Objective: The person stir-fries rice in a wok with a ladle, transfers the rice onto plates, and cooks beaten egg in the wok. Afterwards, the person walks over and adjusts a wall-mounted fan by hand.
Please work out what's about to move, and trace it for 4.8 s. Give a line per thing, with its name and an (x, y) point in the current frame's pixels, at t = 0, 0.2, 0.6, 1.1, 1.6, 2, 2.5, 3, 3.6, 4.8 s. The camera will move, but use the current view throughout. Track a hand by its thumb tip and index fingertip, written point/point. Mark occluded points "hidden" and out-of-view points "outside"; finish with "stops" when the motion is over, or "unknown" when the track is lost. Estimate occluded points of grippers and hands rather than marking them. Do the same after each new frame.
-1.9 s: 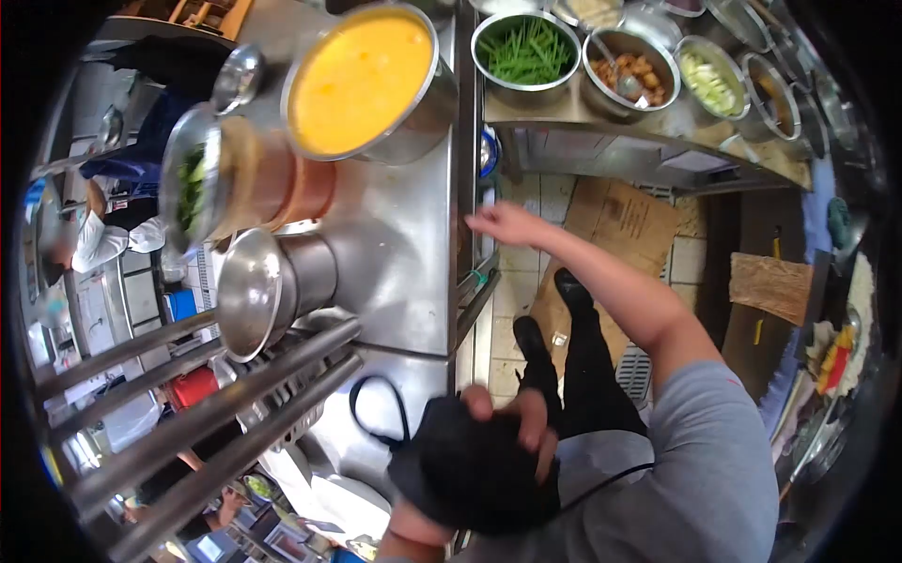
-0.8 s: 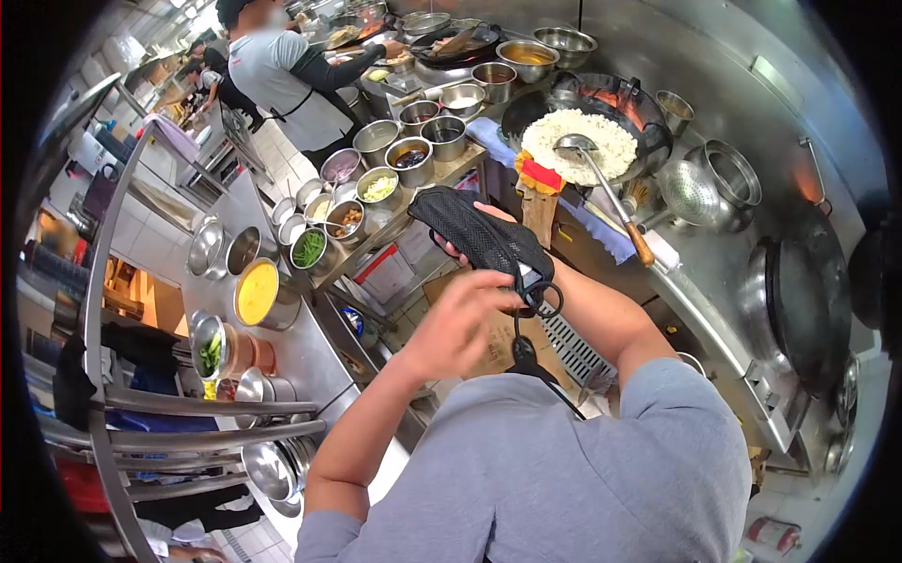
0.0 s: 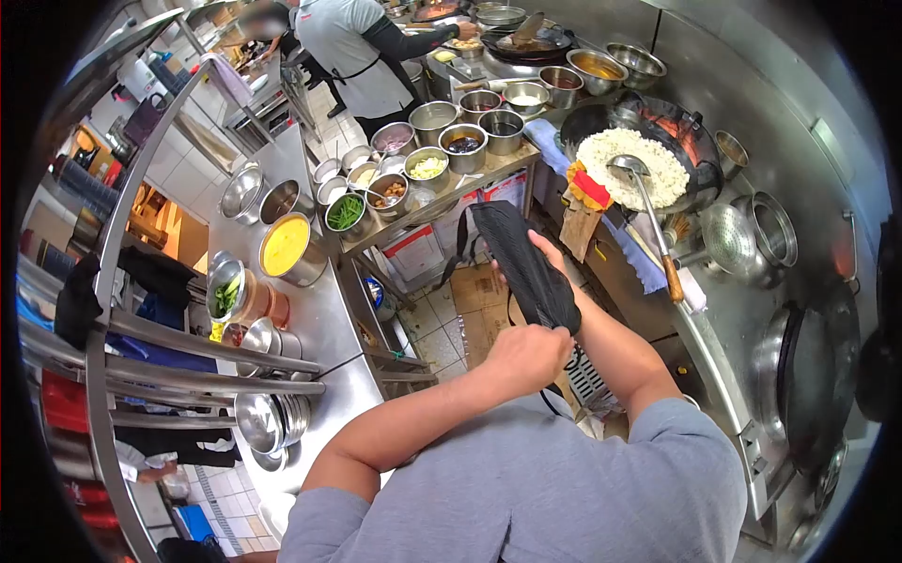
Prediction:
black waist pouch: (527, 267) (552, 291) (592, 337) (626, 382) (639, 399) (642, 391) (644, 315) hidden hidden hidden
left hand: (571, 348)/(552, 349) (590, 376)/(573, 373) (578, 349)/(567, 355) (441, 352)/(438, 357) (434, 379)/(430, 382) (428, 391)/(424, 391) (409, 343)/(414, 341) (441, 318)/(432, 288) (427, 228)/(434, 238) (557, 232)/(555, 217)
right hand: (530, 231)/(495, 243) (562, 245)/(516, 251) (613, 294)/(569, 294) (642, 364)/(622, 369) (653, 398)/(623, 397) (669, 355)/(630, 361) (647, 302)/(638, 329) (594, 276)/(597, 256) (599, 279)/(597, 282) (618, 247)/(623, 240)

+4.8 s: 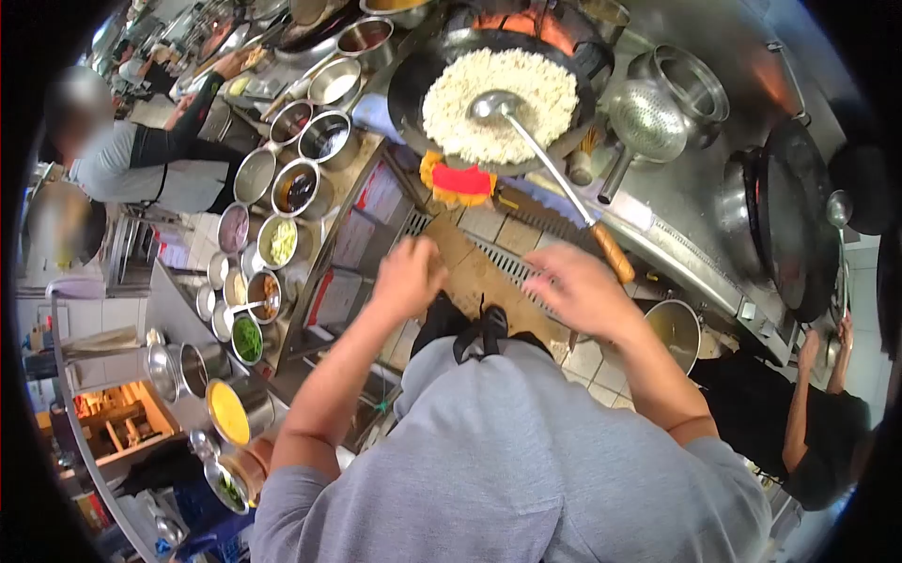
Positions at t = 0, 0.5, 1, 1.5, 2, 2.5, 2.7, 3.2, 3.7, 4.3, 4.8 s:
black wok with rice: (496, 101) (490, 91) (511, 28) (520, 27) (516, 23) (498, 26) (505, 23) (494, 30) (502, 22) (517, 23) (521, 25)
steel ladle with wooden handle: (550, 169) (533, 150) (589, 47) (527, 48) (546, 52) (552, 34) (533, 52) (521, 48) (523, 45) (545, 46) (549, 40)
red and yellow pot holder cloth: (459, 180) (481, 176) (513, 73) (519, 74) (515, 71) (511, 67) (513, 71) (502, 79) (503, 75) (511, 74) (510, 74)
left hand: (448, 272)/(436, 255) (483, 182)/(464, 175) (516, 71)/(508, 73) (514, 73)/(509, 70) (512, 67)/(503, 71) (514, 58)/(497, 63) (517, 72)/(499, 73) (504, 69)/(487, 73) (508, 75)/(493, 76) (509, 73)/(497, 72) (508, 72)/(498, 70)
right hand: (529, 294)/(532, 267) (556, 230)/(565, 209) (602, 94)/(603, 92) (549, 79)/(552, 71) (567, 103)/(572, 88) (621, 129)/(620, 92) (583, 114)/(582, 89) (580, 118)/(574, 86) (555, 116)/(568, 95) (562, 103)/(572, 82) (569, 77)/(574, 66)

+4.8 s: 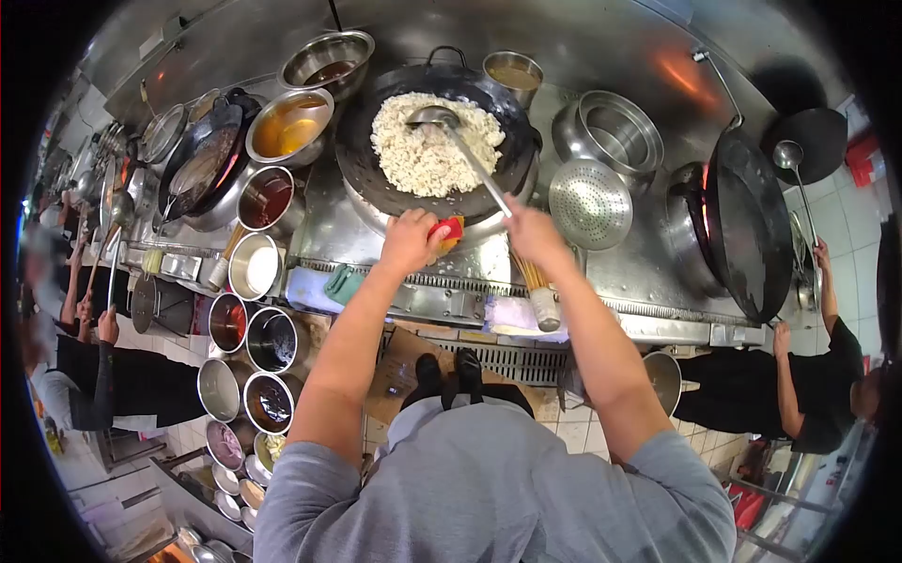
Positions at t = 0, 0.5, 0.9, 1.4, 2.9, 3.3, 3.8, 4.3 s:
black wok with rice: (437, 144) (421, 143) (418, 139) (422, 140) (419, 143) (423, 137) stops
steel ladle with wooden handle: (482, 176) (481, 156) (470, 178) (464, 213) (428, 216) (474, 86) (448, 97) (428, 106)
right hand: (516, 223)/(516, 200) (494, 194)/(492, 190) (482, 225)/(488, 209) (517, 324)/(519, 269) (500, 254)/(486, 233) outside/(545, 8) (449, 18)/(468, 41) (440, 23)/(456, 47)

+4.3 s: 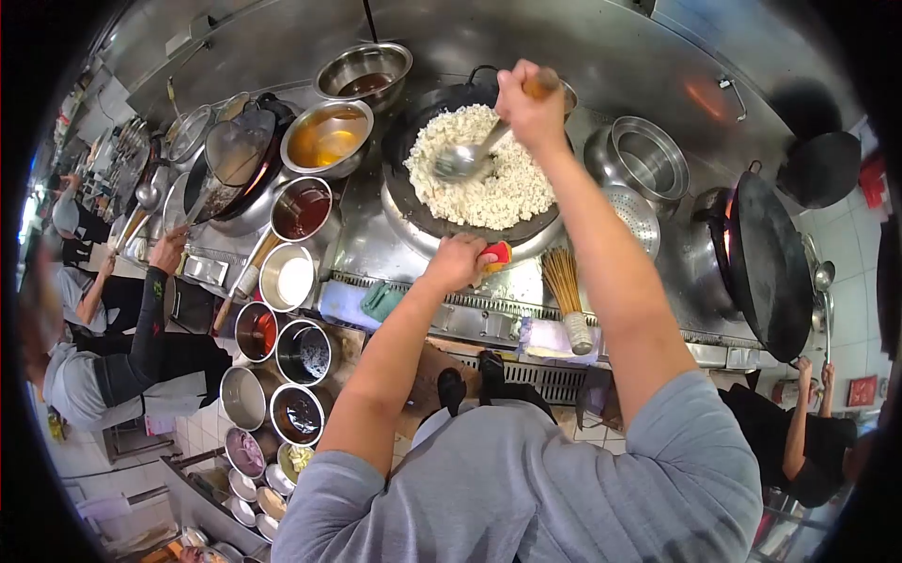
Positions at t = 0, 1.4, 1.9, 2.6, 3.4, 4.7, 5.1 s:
black wok with rice: (476, 163) (467, 223) (459, 218) (455, 235) (465, 229) (464, 242) (464, 233)
steel ladle with wooden handle: (493, 137) (538, 166) (551, 190) (533, 217) (518, 210) (529, 227) (526, 226)
red and yellow pot holder cloth: (495, 256) (524, 291) (506, 274) (495, 350) (493, 332) (492, 342) (495, 330)
left hand: (492, 259)/(481, 252) (528, 285)/(499, 284) (512, 277)/(494, 278) (501, 330)/(480, 324) (499, 333)/(482, 331) stops
right hand: (509, 54)/(524, 80) (602, 2)/(610, 26) (598, 49)/(609, 78) (602, 97)/(620, 123) (581, 121)/(597, 143) (600, 144)/(610, 167) (595, 159)/(608, 182)

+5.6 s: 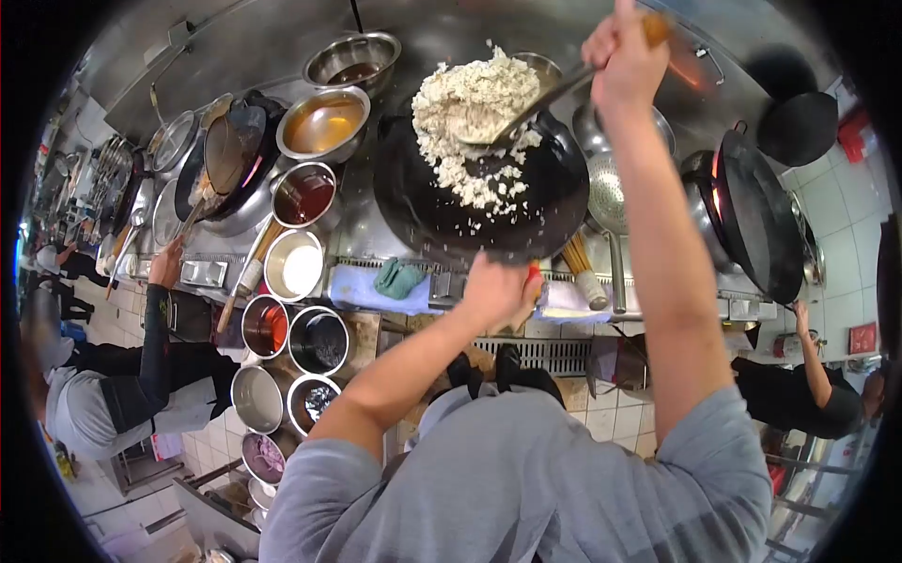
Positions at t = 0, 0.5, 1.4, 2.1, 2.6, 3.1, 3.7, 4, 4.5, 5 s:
black wok with rice: (481, 183) (479, 138) (482, 132) (480, 128) (481, 130) (482, 132) (481, 135) (484, 133) (484, 134) (491, 127)
steel ladle with wooden handle: (550, 96) (526, 98) (524, 88) (544, 91) (524, 94) (528, 77) (561, 129) (523, 202) (529, 200) (552, 78)
red and yellow pot holder cloth: (533, 279) (512, 217) (506, 218) stops
left hand: (534, 264)/(514, 267) (509, 224)/(497, 213) (508, 225)/(492, 220) (509, 220)/(490, 222) (507, 221)/(490, 220) (507, 219)/(493, 217) (507, 220)/(490, 220) (492, 221)/(487, 210) (501, 217)/(491, 217) (494, 219)/(488, 213)
right hand: (622, 2)/(625, 27) (547, 26)/(554, 45) (530, 15)/(542, 33) (556, 45)/(572, 69) (544, 23)/(555, 40) (553, 5)/(564, 24) (586, 73)/(594, 100) (556, 293)/(550, 268) (577, 272)/(578, 236) (542, 100)/(544, 100)

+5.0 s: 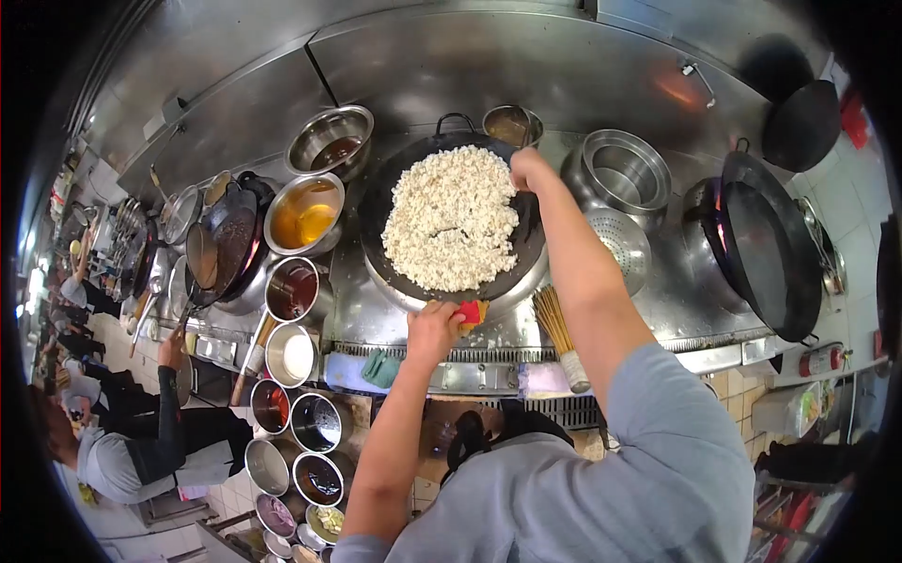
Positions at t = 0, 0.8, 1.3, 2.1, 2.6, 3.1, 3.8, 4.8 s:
black wok with rice: (451, 217) (465, 214) (466, 216) (466, 217) (451, 224) (436, 243) (438, 244) (422, 264)
steel ladle with wooden handle: (524, 138) (632, 187) (702, 93) (638, 190) (634, 131) (509, 219) (468, 284) (496, 373)
red and yellow pot holder cloth: (471, 314) (473, 312) (473, 316) (473, 315) (470, 317) (465, 319) (461, 317) (473, 345)
left hand: (461, 316)/(455, 309) (466, 323)/(458, 310) (471, 316)/(458, 317) (470, 317)/(458, 315) (467, 321)/(456, 317) (461, 320)/(455, 314) (459, 317)/(453, 314) (479, 351)/(464, 352)
right hand: (516, 165)/(520, 164) (639, 205)/(639, 209) (703, 138)/(699, 132) (634, 209)/(634, 209) (632, 163)/(631, 162) (527, 274)/(525, 269) (508, 332)/(510, 305) (579, 459)/(564, 418)

